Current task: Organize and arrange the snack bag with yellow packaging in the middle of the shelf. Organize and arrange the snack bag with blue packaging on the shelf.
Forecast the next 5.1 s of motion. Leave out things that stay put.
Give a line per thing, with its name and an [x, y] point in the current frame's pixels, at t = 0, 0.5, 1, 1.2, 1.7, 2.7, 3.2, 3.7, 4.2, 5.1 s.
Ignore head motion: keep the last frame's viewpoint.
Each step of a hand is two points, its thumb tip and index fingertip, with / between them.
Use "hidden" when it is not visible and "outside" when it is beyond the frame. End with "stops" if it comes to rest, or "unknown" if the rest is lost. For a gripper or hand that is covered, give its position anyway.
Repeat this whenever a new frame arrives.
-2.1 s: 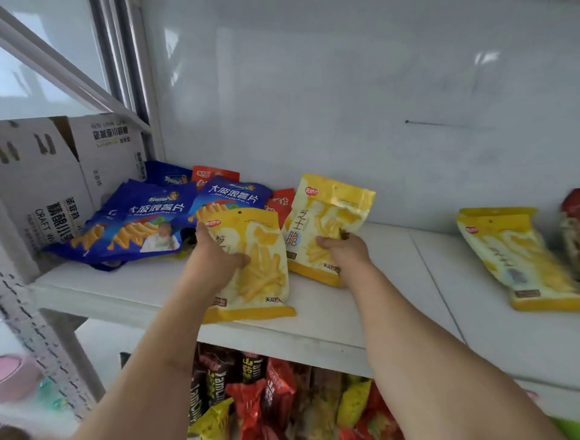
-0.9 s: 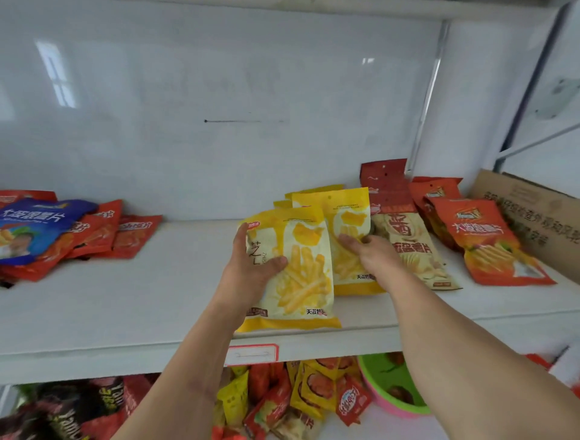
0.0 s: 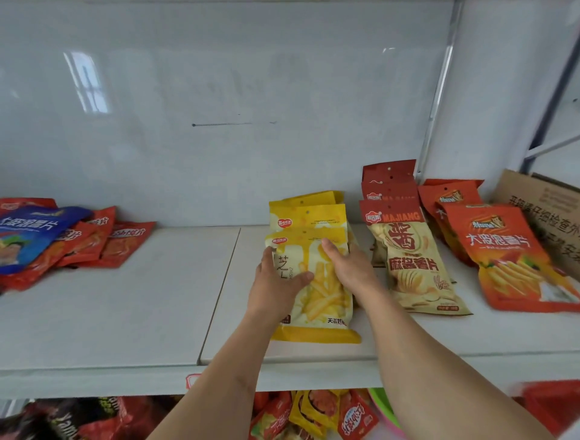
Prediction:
yellow cheese snack bag: [313, 287] [312, 272] [308, 273] [306, 276] [323, 269] stops
blue potato chip bag: [32, 233] [32, 233] [32, 233] [32, 233] [32, 233] [20, 247] [7, 251] [19, 246] [108, 230] [232, 206]
blue potato chip bag: outside outside outside outside outside outside outside outside [39, 250] [202, 259]
left hand: [317, 270]/[274, 244] [315, 257]/[280, 234] [293, 244]/[266, 235] [258, 252]/[245, 243] [106, 268]/[108, 260] outside outside outside outside [173, 237]/[167, 211]
right hand: [322, 231]/[335, 242] [323, 230]/[335, 238] [321, 230]/[354, 217] [298, 232]/[315, 211] [148, 256]/[159, 246] outside/[68, 228] outside/[24, 241] [8, 240]/[18, 241] [95, 223]/[113, 224] [225, 220]/[236, 222]

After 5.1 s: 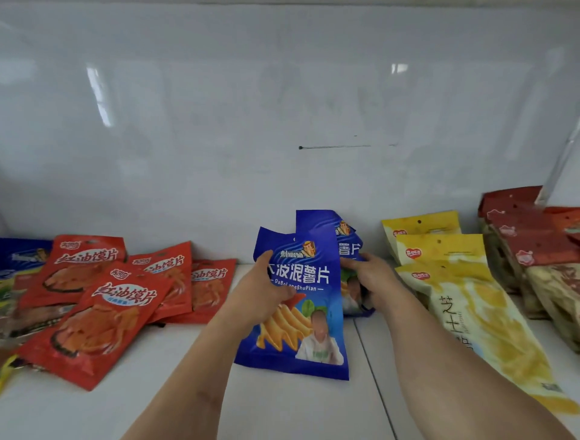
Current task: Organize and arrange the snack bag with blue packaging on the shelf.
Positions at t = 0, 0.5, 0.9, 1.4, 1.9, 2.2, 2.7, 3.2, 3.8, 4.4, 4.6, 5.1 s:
blue potato chip bag: [333, 240] [334, 225] stops
blue potato chip bag: [297, 304] [329, 302] [338, 299] [331, 298] [328, 304] [342, 300] stops
small yellow-green snack packet: outside outside outside outside outside outside outside outside [36, 330] [29, 330] [39, 329] [37, 329]
left hand: [294, 287]/[272, 251] [327, 287]/[296, 255] [332, 284]/[303, 259] [320, 279]/[291, 258] [253, 283]/[245, 271] [148, 307]/[142, 307] outside outside outside outside outside outside
right hand: [335, 259]/[342, 260] [333, 250]/[338, 251] [335, 257]/[345, 252] [338, 254]/[364, 247] [303, 255]/[317, 237] [196, 281]/[204, 276] [22, 288]/[33, 288] outside [19, 288]/[47, 291] [28, 284]/[43, 308] [28, 288]/[51, 307] [25, 288]/[49, 306]

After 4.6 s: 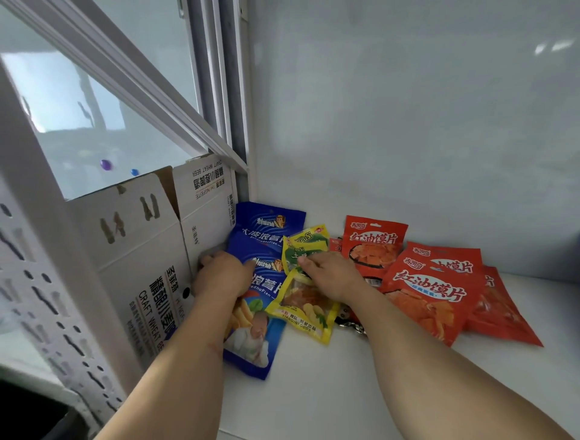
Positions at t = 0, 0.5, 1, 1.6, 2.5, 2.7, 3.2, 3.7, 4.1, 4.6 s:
blue potato chip bag: [270, 223] [273, 224] [270, 221] [264, 207] [324, 196] [361, 201] [481, 240] outside outside outside
blue potato chip bag: [252, 304] [253, 302] [256, 305] [248, 304] [283, 303] [308, 305] [401, 335] outside outside outside
small yellow-green snack packet: [308, 295] [308, 295] [307, 294] [306, 294] hidden hidden [285, 292] stops
left hand: [251, 257]/[217, 256] [253, 258]/[232, 262] [252, 257]/[228, 276] [240, 243]/[241, 248] [278, 240]/[274, 247] [311, 279]/[303, 280] [405, 305]/[391, 296] outside outside outside
right hand: [300, 255]/[305, 275] [299, 255]/[304, 275] [298, 255]/[305, 276] [297, 246]/[299, 256] [317, 228]/[321, 232] [347, 234]/[351, 238] [516, 251]/[497, 271] outside outside outside

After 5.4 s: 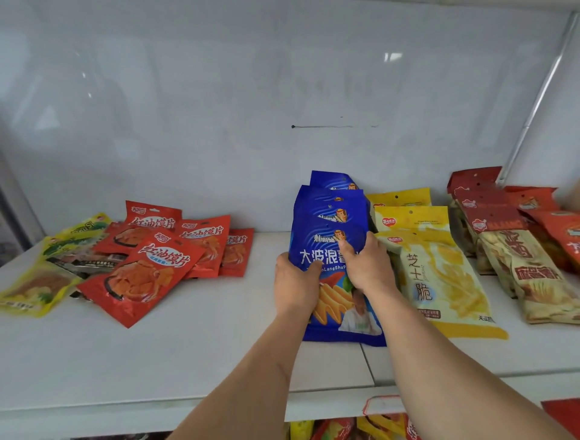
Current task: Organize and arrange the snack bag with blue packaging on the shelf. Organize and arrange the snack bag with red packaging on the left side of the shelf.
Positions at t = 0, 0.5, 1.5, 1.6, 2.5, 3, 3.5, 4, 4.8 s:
red snack pouch: [237, 252] [237, 252] [204, 230] [203, 227] [220, 244] [218, 241] [231, 234] [242, 227] [241, 218]
red snack pouch: [208, 243] [208, 243] [185, 267] [186, 266] [192, 253] [186, 262] [179, 251] [199, 264] [236, 264]
left hand: [318, 256]/[294, 254] [244, 262]/[235, 256] [157, 240]/[142, 240] [160, 238]/[144, 234] [183, 241]/[169, 230] [182, 252]/[173, 238] [177, 243]/[169, 229] [196, 252]/[194, 238] [230, 252]/[213, 237]
right hand: [339, 238]/[366, 232] [288, 238]/[299, 225] [189, 237]/[209, 241] [195, 239]/[203, 237] [208, 218]/[199, 229] [206, 234]/[206, 234] [226, 229]/[233, 229] [245, 220]/[248, 226] [246, 220]/[251, 225]

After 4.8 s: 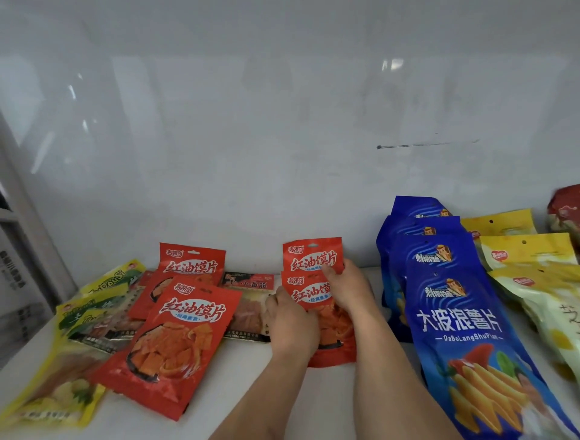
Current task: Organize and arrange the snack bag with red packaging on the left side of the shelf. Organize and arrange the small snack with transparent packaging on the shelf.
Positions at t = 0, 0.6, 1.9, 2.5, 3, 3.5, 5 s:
red snack pouch: [319, 319] [298, 275] stops
red snack pouch: [172, 345] [172, 345] [155, 330] [192, 343] [293, 384] [338, 385] [353, 370]
red snack pouch: [183, 270] [183, 270] [177, 256] [262, 289] [343, 319] [322, 298] [326, 287]
left hand: [313, 305]/[285, 284] [242, 293]/[229, 277] [136, 320]/[89, 278] [177, 345]/[158, 295] [295, 379]/[247, 327] [337, 381]/[298, 345] [176, 311]/[163, 296]
right hand: [321, 261]/[324, 265] [273, 274]/[279, 266] [173, 268]/[182, 272] [264, 278]/[274, 280] [343, 317]/[355, 315] [371, 294]/[351, 318] [229, 304]/[244, 289]

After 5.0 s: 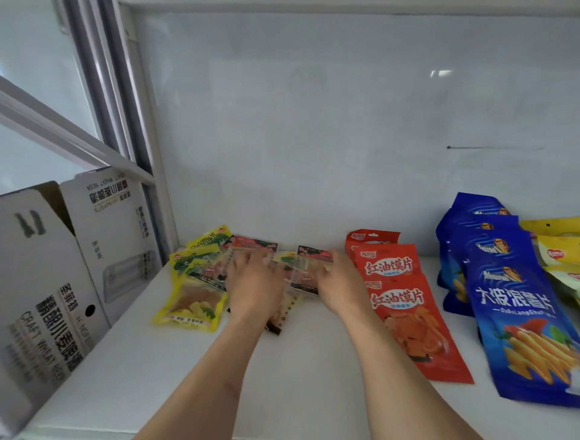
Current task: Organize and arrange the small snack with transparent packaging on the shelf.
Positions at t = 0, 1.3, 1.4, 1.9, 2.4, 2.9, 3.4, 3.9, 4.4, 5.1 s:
small transparent snack packet: [311, 269] [279, 272] [284, 269] [316, 257] [311, 257] [301, 245] [301, 245] [301, 245] [301, 245] hidden
small transparent snack packet: [249, 254] [237, 267] [237, 267] [238, 253] [252, 254] [302, 267] [301, 266] [283, 265] stops
small transparent snack packet: [281, 310] [281, 310] [281, 310] [281, 310] [281, 310] [281, 310] [281, 310] [281, 310] [244, 299] [270, 286]
small transparent snack packet: [210, 270] [210, 270] [210, 270] [210, 270] [210, 270] [210, 270] [210, 270] [210, 270] [206, 264] [195, 247]
left hand: [276, 261]/[262, 251] [233, 276]/[220, 248] [233, 275]/[219, 252] [239, 261]/[241, 254] [259, 267]/[254, 266] [307, 275]/[303, 281] [299, 265]/[293, 266] [224, 262]/[206, 259] [209, 273]/[193, 248] [198, 241]/[201, 243]
right hand: [315, 262]/[323, 255] [275, 266]/[304, 268] [281, 262]/[311, 262] [319, 254]/[318, 261] [318, 258]/[321, 265] [327, 250]/[336, 257] [329, 267]/[334, 258] [270, 261]/[287, 256] [233, 293]/[273, 279] [264, 283]/[297, 249]

